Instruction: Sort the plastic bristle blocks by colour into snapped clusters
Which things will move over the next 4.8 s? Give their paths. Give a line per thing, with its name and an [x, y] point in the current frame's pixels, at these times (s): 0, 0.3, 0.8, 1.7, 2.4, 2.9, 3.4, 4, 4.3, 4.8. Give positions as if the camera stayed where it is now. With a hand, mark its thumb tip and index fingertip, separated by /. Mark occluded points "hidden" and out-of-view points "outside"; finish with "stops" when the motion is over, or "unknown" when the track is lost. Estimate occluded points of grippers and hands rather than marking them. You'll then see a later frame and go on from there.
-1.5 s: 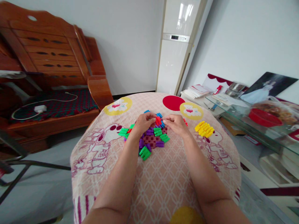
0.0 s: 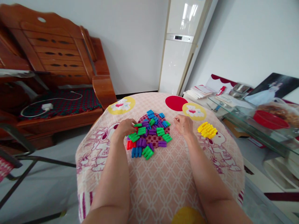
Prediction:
red bristle block: hidden [150, 124] [171, 118] hidden hidden hidden hidden hidden hidden hidden
red bristle block: [131, 145] [131, 145] [131, 145] [131, 145] [128, 144] [127, 144] [153, 127] [170, 128] [177, 125] [175, 129]
left hand: [134, 130]/[137, 125] [148, 124]/[150, 119] [158, 122]/[160, 118] [148, 117]/[149, 115] [134, 111]/[134, 109] [133, 111]/[134, 109] [132, 111]/[133, 109] [135, 112]/[136, 110] stops
right hand: [174, 119]/[173, 121] [157, 123]/[155, 122] [173, 117]/[171, 114] unknown

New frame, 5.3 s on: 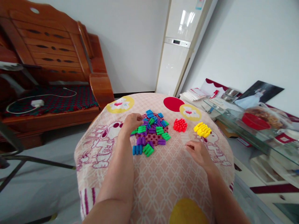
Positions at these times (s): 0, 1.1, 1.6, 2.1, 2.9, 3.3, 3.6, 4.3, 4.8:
green bristle block: [142, 129] [142, 129] [142, 129] [144, 127] [185, 139] [199, 138] [203, 144] [211, 143] [214, 145]
left hand: [142, 123]/[145, 121] [149, 124]/[151, 122] [127, 122]/[129, 122] [144, 130]/[146, 124] [182, 136]/[180, 141] [167, 129]/[168, 127] [157, 128]/[158, 125] [158, 129]/[159, 127] [165, 135]/[166, 134]
right hand: [186, 147]/[185, 150] [188, 146]/[186, 148] [185, 146]/[184, 148] [185, 146]/[185, 148] [184, 143]/[182, 143] [200, 137]/[198, 136] [203, 141]/[202, 141] [209, 143]/[211, 143] [218, 135]/[216, 138]

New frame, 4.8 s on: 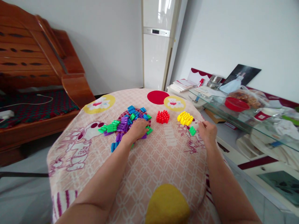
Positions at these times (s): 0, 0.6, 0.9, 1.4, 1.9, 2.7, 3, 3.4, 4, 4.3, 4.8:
green bristle block: [149, 131] [153, 129] [164, 134] [188, 129] [189, 130] [188, 133] hidden hidden hidden hidden hidden
green bristle block: [103, 129] [103, 129] [103, 129] [103, 129] hidden hidden hidden [110, 126] [162, 134] [168, 139] [188, 128]
green bristle block: [112, 128] [112, 128] [112, 128] [112, 128] [113, 129] [115, 130] [126, 130] stops
green bristle block: [115, 124] [115, 124] [115, 124] [115, 124] [116, 123] [118, 122] [124, 126] stops
left hand: [147, 129]/[149, 128] [153, 129]/[155, 128] [164, 133]/[165, 132] [155, 123]/[156, 123] [125, 112]/[126, 109] [121, 125]/[121, 122] [120, 122]/[122, 119] [112, 129]/[113, 127] [161, 138]/[168, 129] [168, 142]/[176, 135] [155, 124]/[158, 119]
right hand: [199, 122]/[198, 125] [169, 136]/[167, 137] [168, 137]/[166, 137] [189, 129]/[190, 130] [191, 131]/[191, 131] [188, 128]/[188, 128] [187, 128]/[187, 128] [185, 128]/[185, 129] [172, 134]/[172, 140] [170, 136]/[171, 140] [190, 128]/[190, 129]

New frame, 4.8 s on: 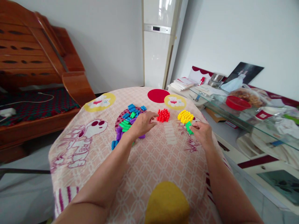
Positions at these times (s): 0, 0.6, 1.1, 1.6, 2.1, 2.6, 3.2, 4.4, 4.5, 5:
green bristle block: [126, 128] [126, 128] [127, 131] [163, 130] [172, 129] [185, 128] [185, 130] hidden hidden hidden
green bristle block: [124, 124] [124, 124] [124, 124] [124, 124] [124, 124] [125, 123] [126, 122] [192, 130] hidden hidden
left hand: [155, 123]/[159, 117] [130, 113]/[132, 109] [129, 130]/[128, 128] [160, 130]/[163, 129] [160, 129]/[163, 126] [145, 117]/[147, 115] [125, 125]/[124, 123] [162, 128]/[164, 124] [158, 124]/[160, 121] [134, 110]/[133, 106]
right hand: [190, 127]/[191, 128] [189, 130]/[189, 130] [185, 127]/[185, 128] [168, 136]/[166, 138] [176, 131]/[175, 132] [186, 129]/[186, 130] [187, 126]/[186, 127] [197, 131]/[197, 129] [197, 132]/[197, 131] [196, 131]/[195, 129]

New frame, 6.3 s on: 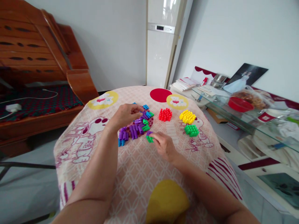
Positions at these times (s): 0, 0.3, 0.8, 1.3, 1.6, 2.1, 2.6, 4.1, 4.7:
green bristle block: [150, 139] [161, 140] [201, 125] [196, 130] hidden hidden hidden hidden hidden
green bristle block: hidden hidden hidden hidden hidden [136, 114] [150, 115] [189, 126] hidden
left hand: [142, 115]/[143, 112] [143, 115]/[145, 114] [144, 116]/[145, 115] [142, 115]/[143, 113] [136, 111]/[137, 109] [135, 117]/[139, 114] [149, 114]/[148, 113] [156, 117]/[156, 114] [148, 115]/[150, 109]
right hand: [154, 141]/[146, 137] [165, 140]/[163, 141] [203, 124]/[203, 126] [199, 127]/[199, 132] [201, 121]/[201, 127] [180, 127]/[182, 134] [169, 133]/[168, 135] [192, 121]/[190, 123] [194, 119]/[192, 120]

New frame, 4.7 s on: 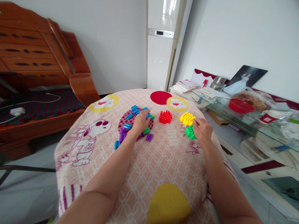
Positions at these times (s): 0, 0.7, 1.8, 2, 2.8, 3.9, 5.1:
green bristle block: [151, 116] [171, 127] [189, 121] [187, 124] hidden hidden hidden
green bristle block: [146, 124] [146, 124] [146, 124] [146, 124] hidden [172, 134] [186, 129]
left hand: [148, 117]/[150, 111] [171, 131]/[173, 120] [168, 132]/[172, 126] [168, 131]/[171, 126] [149, 123]/[148, 122] [168, 132]/[171, 129] [145, 130]/[149, 131]
right hand: [194, 121]/[192, 122] [196, 122]/[193, 122] [192, 121]/[189, 119] [190, 123]/[186, 121] [198, 122]/[194, 120] [175, 133]/[174, 133] [182, 128]/[182, 129]

